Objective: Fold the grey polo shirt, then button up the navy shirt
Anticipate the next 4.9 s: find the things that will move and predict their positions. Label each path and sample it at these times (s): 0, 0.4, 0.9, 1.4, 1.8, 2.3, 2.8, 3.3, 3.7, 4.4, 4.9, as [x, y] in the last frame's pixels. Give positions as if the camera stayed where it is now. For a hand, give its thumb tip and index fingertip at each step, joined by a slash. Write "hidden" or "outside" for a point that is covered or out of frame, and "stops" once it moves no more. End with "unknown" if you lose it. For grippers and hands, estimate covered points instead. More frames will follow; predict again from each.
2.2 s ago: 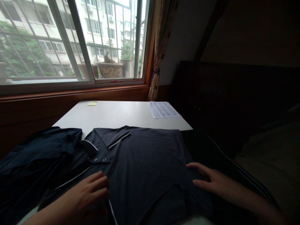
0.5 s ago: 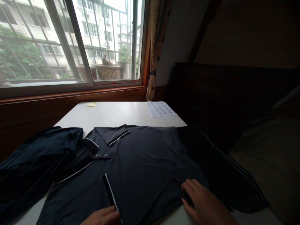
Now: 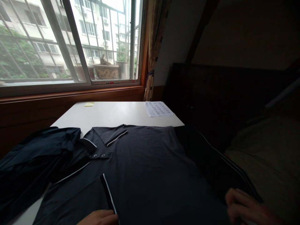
grey polo shirt: [138, 166] [138, 166] [139, 166] [139, 163] [138, 161] stops

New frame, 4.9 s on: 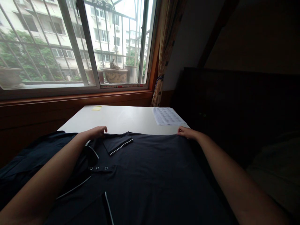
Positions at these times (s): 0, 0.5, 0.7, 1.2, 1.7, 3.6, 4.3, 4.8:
grey polo shirt: [142, 175] [143, 174] [143, 173] [146, 171] [146, 171] [149, 203] stops
left hand: [106, 136]/[107, 133] [105, 133]/[104, 132] [102, 132]/[102, 131] [111, 127]/[110, 126] [112, 127]/[112, 125] [44, 214]/[58, 208] [51, 213]/[63, 201] [49, 216]/[60, 205]
right hand: [176, 135]/[177, 135] [181, 134]/[181, 134] [182, 130]/[181, 131] [191, 130]/[188, 129] [190, 128]/[188, 128] outside/[260, 219] outside outside

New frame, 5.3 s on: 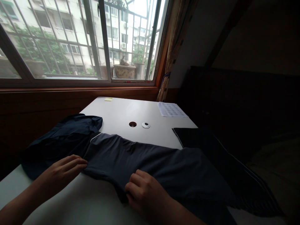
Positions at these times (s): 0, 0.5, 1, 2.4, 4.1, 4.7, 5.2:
grey polo shirt: [154, 170] [154, 171] [154, 170] [154, 170] [155, 175] [152, 174] [148, 172]
left hand: [79, 171]/[87, 169] [85, 161]/[91, 157] [100, 137]/[98, 132] [117, 152]/[123, 143] [114, 177]/[120, 174] [102, 138]/[101, 136] unknown
right hand: [129, 194]/[129, 196] [128, 213]/[127, 202] [138, 185]/[133, 167] [161, 213]/[153, 188] [229, 215]/[223, 206] [199, 157]/[198, 155] [201, 153]/[202, 154]

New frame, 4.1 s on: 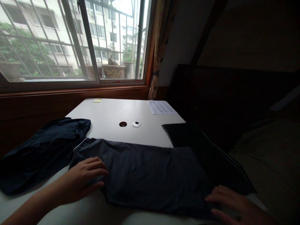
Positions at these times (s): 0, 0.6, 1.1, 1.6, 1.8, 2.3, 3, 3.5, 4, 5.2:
grey polo shirt: [143, 172] [142, 171] [139, 170] [115, 153] [115, 152] [116, 152] [117, 150] [118, 151] [117, 152] [119, 151]
left hand: [101, 179]/[108, 176] [90, 141]/[89, 139] unknown
right hand: [210, 200]/[206, 193] [186, 150]/[185, 149] [187, 146]/[188, 147] [164, 132]/[163, 129] [163, 132]/[162, 128] [166, 172]/[162, 167] [177, 157]/[170, 158] [171, 131]/[167, 133] [179, 162]/[174, 163] [139, 146]/[138, 137]

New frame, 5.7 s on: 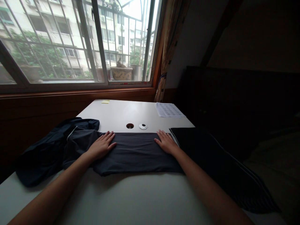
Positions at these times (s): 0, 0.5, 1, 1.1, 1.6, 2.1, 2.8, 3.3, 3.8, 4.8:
grey polo shirt: [127, 153] [127, 153] [126, 153] [126, 153] [129, 155] [150, 159] [150, 157] [152, 158] [151, 164] [150, 164]
left hand: [116, 144]/[115, 135] [116, 175]/[125, 162] [101, 176]/[116, 170] [103, 174]/[116, 169] [105, 178]/[120, 174] [121, 151]/[125, 143] [107, 157]/[112, 148] [100, 171]/[112, 169] [106, 157]/[110, 155] [99, 141]/[100, 141]
right hand: [156, 140]/[157, 132] [164, 136]/[165, 130] [167, 145]/[167, 135] [169, 144]/[166, 136] [172, 137]/[168, 129] [198, 130]/[194, 122] [202, 141]/[205, 136] [212, 157]/[208, 149] [203, 141]/[202, 139] [190, 135]/[190, 136]

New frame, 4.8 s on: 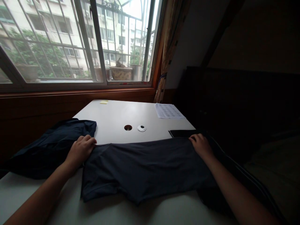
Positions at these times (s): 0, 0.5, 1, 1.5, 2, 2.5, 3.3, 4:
left hand: [95, 144]/[96, 144] [136, 159]/[135, 146] [114, 155]/[115, 140] [112, 155]/[115, 141] [149, 206]/[157, 182] [147, 187]/[152, 165] [115, 167]/[123, 153] [100, 197]/[111, 175]

